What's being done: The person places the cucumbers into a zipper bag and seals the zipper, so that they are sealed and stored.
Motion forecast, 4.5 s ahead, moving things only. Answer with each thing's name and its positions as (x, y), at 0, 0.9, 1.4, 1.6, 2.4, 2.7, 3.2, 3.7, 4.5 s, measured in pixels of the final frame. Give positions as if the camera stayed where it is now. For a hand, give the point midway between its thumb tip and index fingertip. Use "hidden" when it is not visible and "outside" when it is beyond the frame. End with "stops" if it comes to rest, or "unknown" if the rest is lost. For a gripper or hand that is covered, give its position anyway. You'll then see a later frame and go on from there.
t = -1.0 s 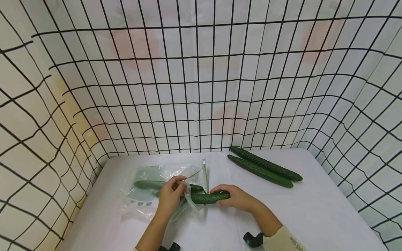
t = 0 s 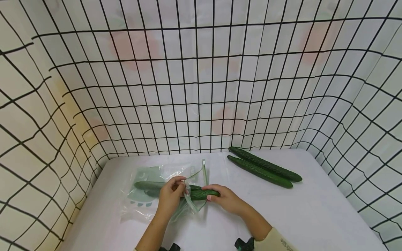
green cucumber: (185, 195) (177, 195) (172, 195) (171, 195) (165, 193) stops
right hand: (207, 192) (206, 192) (203, 193) (203, 195) (198, 197) (198, 198) (203, 191) (213, 182) (229, 173)

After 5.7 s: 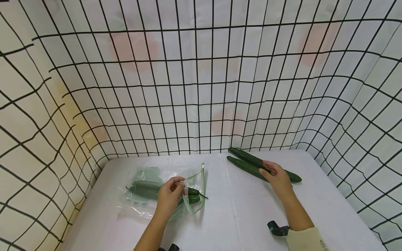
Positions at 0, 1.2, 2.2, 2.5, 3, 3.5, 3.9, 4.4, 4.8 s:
green cucumber: (259, 173) (259, 173) (256, 172) (257, 172) (255, 174) (252, 178) (247, 183) (240, 186) (235, 188)
right hand: (264, 164) (274, 174) (273, 179) (273, 178) (272, 179) (270, 183) (266, 185) (260, 188) (255, 189)

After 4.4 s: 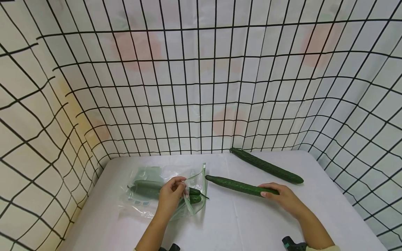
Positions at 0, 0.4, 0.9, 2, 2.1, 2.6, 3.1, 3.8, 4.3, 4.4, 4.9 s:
green cucumber: (242, 187) (236, 189) (228, 188) (209, 186) (208, 186) (207, 187) (204, 185) (195, 183) stops
right hand: (262, 189) (256, 190) (248, 188) (228, 186) (227, 186) (228, 188) (224, 185) (215, 183) (218, 182) stops

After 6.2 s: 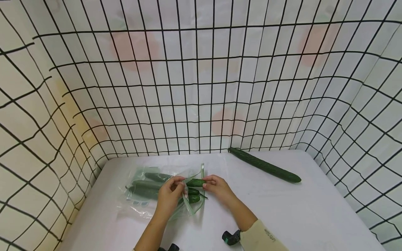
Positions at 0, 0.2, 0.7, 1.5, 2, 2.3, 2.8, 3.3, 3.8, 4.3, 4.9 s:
right hand: (205, 182) (204, 182) (203, 180) (202, 183) (204, 181) (210, 177) (219, 171) (232, 166) (247, 165) (263, 162) (276, 162)

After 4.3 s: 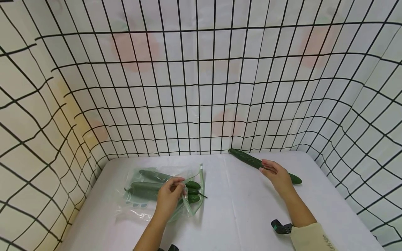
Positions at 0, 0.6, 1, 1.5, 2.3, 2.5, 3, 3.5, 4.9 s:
long dark green cucumber: (265, 167) (265, 167) (265, 167) (261, 165) (260, 164) (260, 164) (259, 167) (255, 171) (235, 193)
right hand: (263, 163) (276, 163) (280, 163) (278, 169) (279, 171) (280, 172) (279, 175) (276, 180) (260, 194)

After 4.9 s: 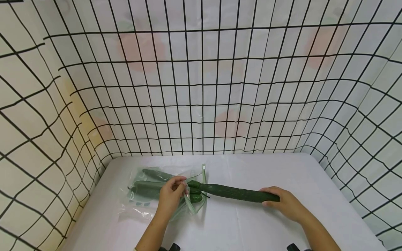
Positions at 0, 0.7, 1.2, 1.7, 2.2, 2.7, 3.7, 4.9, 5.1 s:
long dark green cucumber: (238, 194) (226, 199) (222, 198) (221, 198) (217, 200) (211, 198) (210, 199) (188, 198) (186, 198)
right hand: (263, 195) (252, 199) (248, 198) (247, 198) (243, 199) (237, 197) (236, 199) (215, 198) (212, 198)

